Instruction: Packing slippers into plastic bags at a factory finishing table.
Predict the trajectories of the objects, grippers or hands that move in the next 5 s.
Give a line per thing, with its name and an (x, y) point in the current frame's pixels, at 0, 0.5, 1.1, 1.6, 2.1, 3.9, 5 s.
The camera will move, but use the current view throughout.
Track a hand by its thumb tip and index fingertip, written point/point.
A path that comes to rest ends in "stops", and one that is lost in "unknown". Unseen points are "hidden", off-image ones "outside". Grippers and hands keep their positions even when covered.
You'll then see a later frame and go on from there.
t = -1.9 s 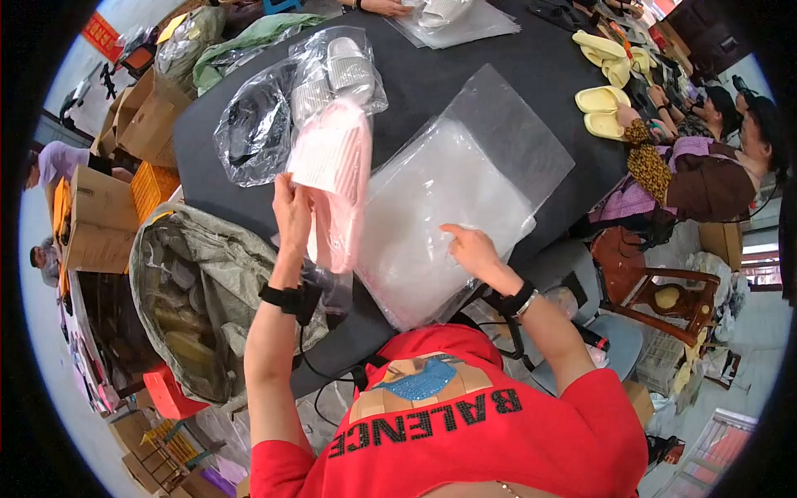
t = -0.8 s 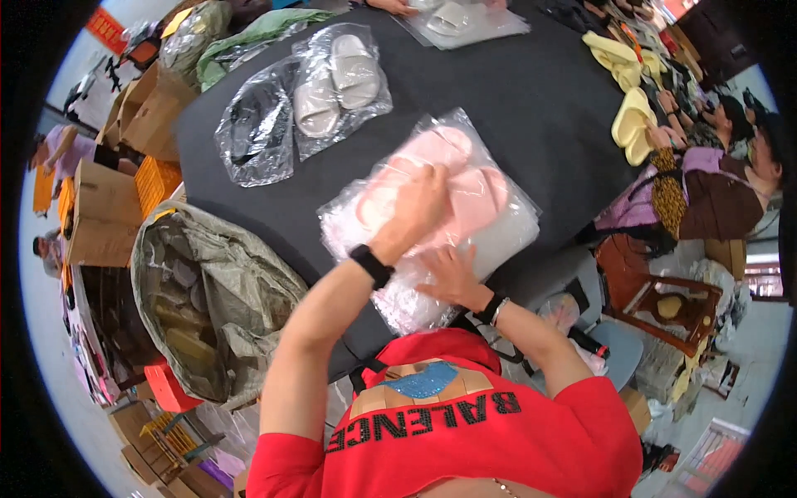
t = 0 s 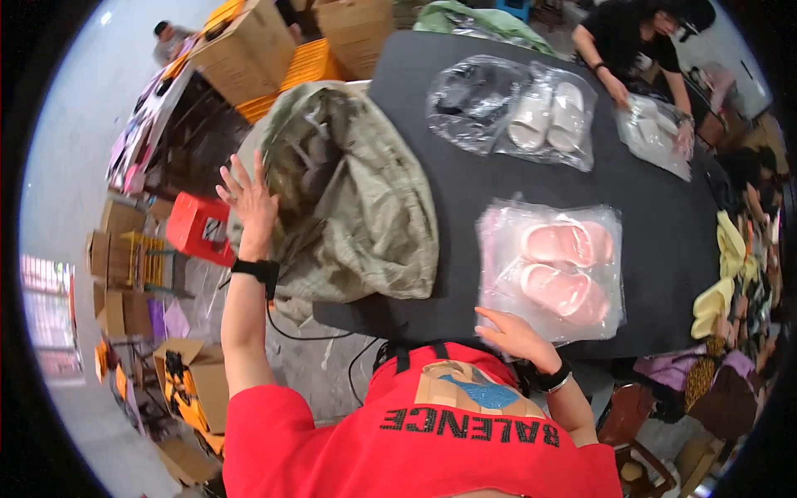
green woven sack: (342, 193) (297, 203) (313, 195) (335, 190) (344, 192) (324, 189) (341, 204)
bunch of bagged white slippers: hidden hidden hidden hidden hidden (471, 172) (486, 180)
left hand: (272, 197)/(257, 153) (189, 162)/(198, 162) (252, 187)/(241, 167) (287, 152)/(308, 154) (314, 159)/(331, 147) (411, 184)/(413, 174) (307, 194)/(311, 181)
right hand: (480, 331)/(479, 309) (404, 296)/(400, 276) (378, 283)/(374, 262) (368, 281)/(372, 247) (366, 293)/(371, 265) (392, 311)/(377, 293) (387, 316)/(376, 291)

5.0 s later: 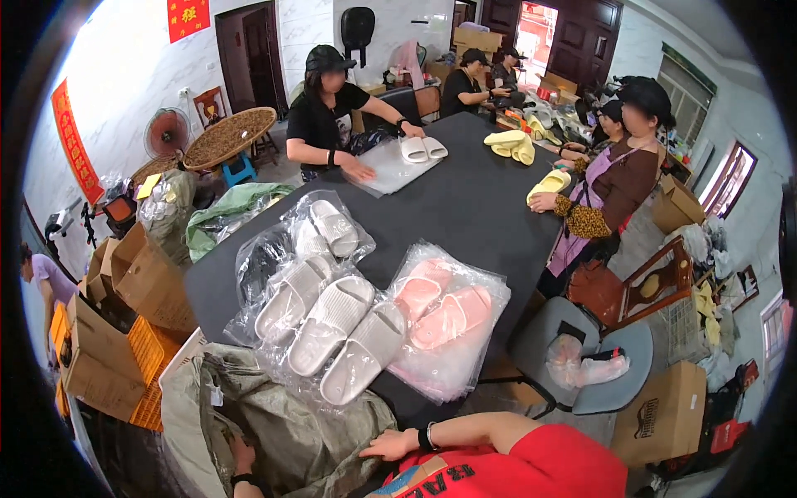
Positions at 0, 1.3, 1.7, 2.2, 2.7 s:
green woven sack: (274, 430) (275, 440) (265, 444) (264, 471) (256, 469)
bagged yellow slippers: hidden hidden hidden (256, 496) (257, 390)
left hand: (247, 446)/(239, 435) (279, 485)/(275, 469) (261, 493)/(254, 481) outside (241, 413)/(233, 391)
right hand: (387, 458)/(361, 454) (393, 455)/(371, 450) (396, 454)/(378, 447) (397, 465)/(379, 463) (408, 455)/(393, 457)

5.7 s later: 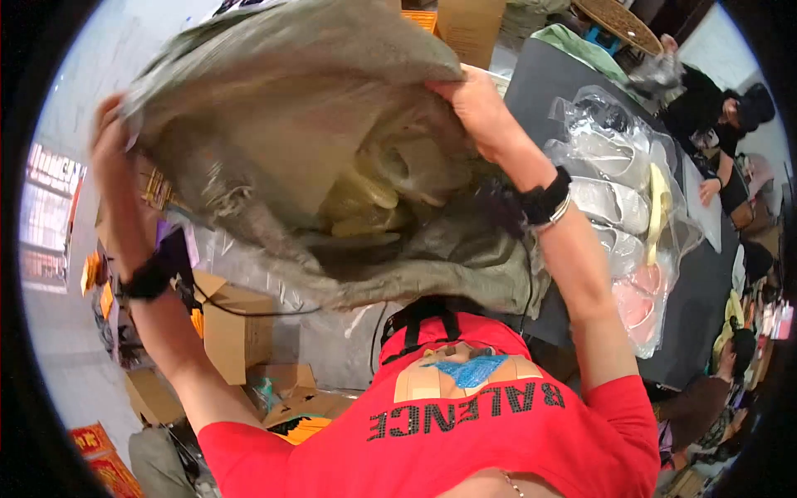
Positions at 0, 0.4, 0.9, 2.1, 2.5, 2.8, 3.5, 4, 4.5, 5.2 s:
green woven sack: (342, 168) (366, 169) (399, 132) (432, 143) (445, 173) (452, 189) (457, 166) (421, 138) (437, 130) (440, 151)
bunch of bagged white and yellow slippers: hidden hidden hidden (470, 197) (513, 175) (706, 149) (637, 191) stops
bunch of bagged yellow slippers: hidden hidden hidden hidden hidden hidden hidden (416, 152) (401, 159) (416, 152)
left hand: (122, 119)/(126, 100) (379, 170)/(378, 94) (433, 189)/(451, 183) (401, 214)/(436, 190) (292, 82)/(279, 15) (677, 149)/(718, 128) (537, 258)/(542, 262) (397, 156)/(413, 139) (407, 171)/(427, 155) (412, 164)/(432, 144)
right hand: (421, 87)/(411, 78) (434, 103)/(429, 102) (451, 95)/(450, 93) (495, 118)/(486, 107) (493, 166)/(476, 159) (471, 200)/(471, 194) (498, 175)/(493, 164) (495, 106)/(485, 99) (495, 116)/(490, 101) (497, 108)/(491, 96)

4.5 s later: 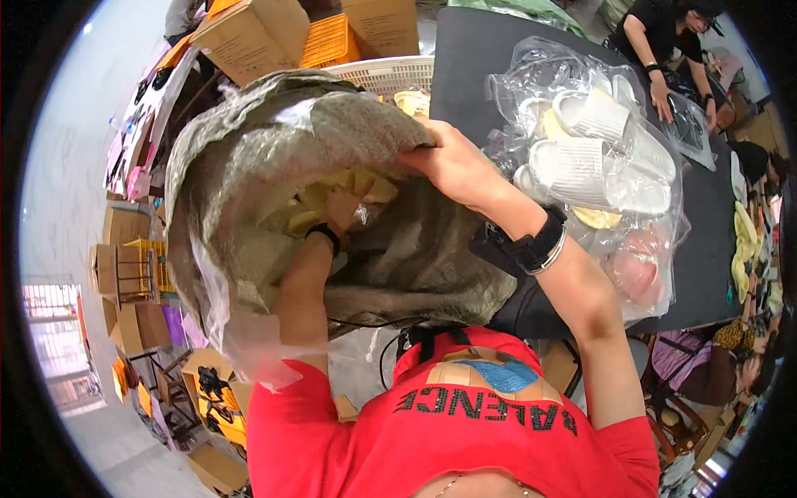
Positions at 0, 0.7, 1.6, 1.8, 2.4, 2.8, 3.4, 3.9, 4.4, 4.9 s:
green woven sack: (336, 205) (351, 223) (476, 282) (422, 296) (395, 232) (416, 261) (420, 278) (416, 219) (393, 210) (366, 222)
bunch of bagged yellow slippers: (342, 199) (347, 199) (467, 292) (614, 104) (744, 123) (659, 145) (663, 157) (655, 155) stops
left hand: (353, 207)/(367, 184) (347, 212)/(361, 183) (314, 463)/(228, 411) unknown
right hand: (395, 158)/(386, 138) (397, 144)/(386, 130) (446, 212)/(435, 196) (419, 243)/(424, 237) (447, 268)/(447, 259) (437, 276)/(447, 276) (454, 278)/(459, 278) (450, 257)/(457, 264) (475, 173)/(483, 193) (406, 110)/(399, 127)

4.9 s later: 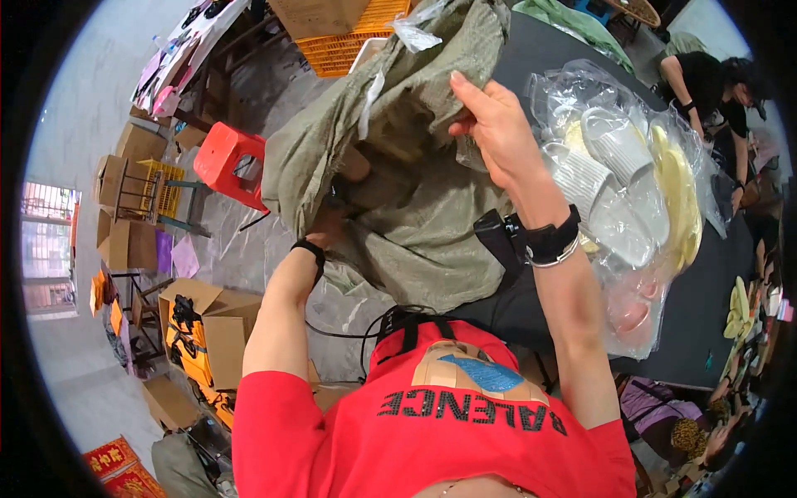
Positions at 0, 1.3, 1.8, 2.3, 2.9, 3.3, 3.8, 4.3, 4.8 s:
green woven sack: (392, 168) (363, 117) (394, 145) (417, 155) (425, 175) (426, 243) (381, 201) (407, 207) (391, 207)
bagged gray slippers bunched with yellow ones: hidden hidden hidden hidden (362, 207) (550, 133) (659, 212) (648, 265) (648, 265)
left hand: (338, 217)/(341, 200) (380, 171)/(383, 149) (391, 179)/(398, 164) (381, 181)/(391, 165) (310, 229)/(326, 189) (407, 275)/(417, 205) (612, 252)/(630, 264) (444, 261)/(467, 200) (300, 194)/(305, 181)
right hand: (459, 76)/(448, 91) (586, 57)/(516, 2) (557, 150)/(519, 81) (581, 128)/(534, 120) (520, 141)/(508, 154) (493, 238)/(479, 246) (474, 269)/(464, 270) (512, 252)/(501, 251) (510, 191)/(494, 188)

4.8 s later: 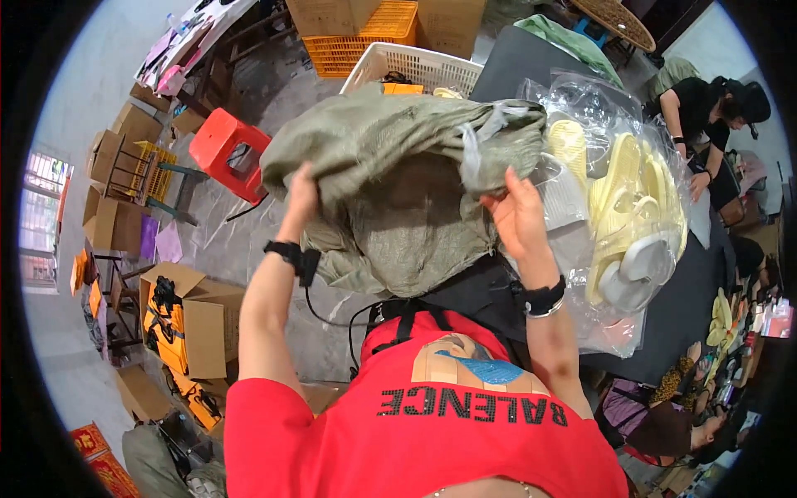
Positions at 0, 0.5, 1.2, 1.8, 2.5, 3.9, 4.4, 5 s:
green woven sack: (398, 187) (385, 116) (403, 170) (383, 178) (423, 196) stops
bagged gray slippers bunched with yellow ones: (635, 249) (635, 249) (635, 249) (635, 249) (635, 249) (633, 273) (596, 266) (680, 324)
left hand: (310, 169)/(316, 158) (185, 34)/(198, 18) (384, 138)/(377, 115) (364, 178)/(375, 164) (552, 392)/(563, 388) (630, 291)/(656, 277) (607, 264)/(616, 238) (691, 307)/(704, 295)
right hand: (514, 168)/(501, 164) (521, 104)/(504, 100) (432, 230)/(431, 231) (512, 289)/(504, 274) (564, 388)/(561, 376) (647, 334)/(640, 323) (614, 309)/(615, 290) (673, 360)/(671, 351)

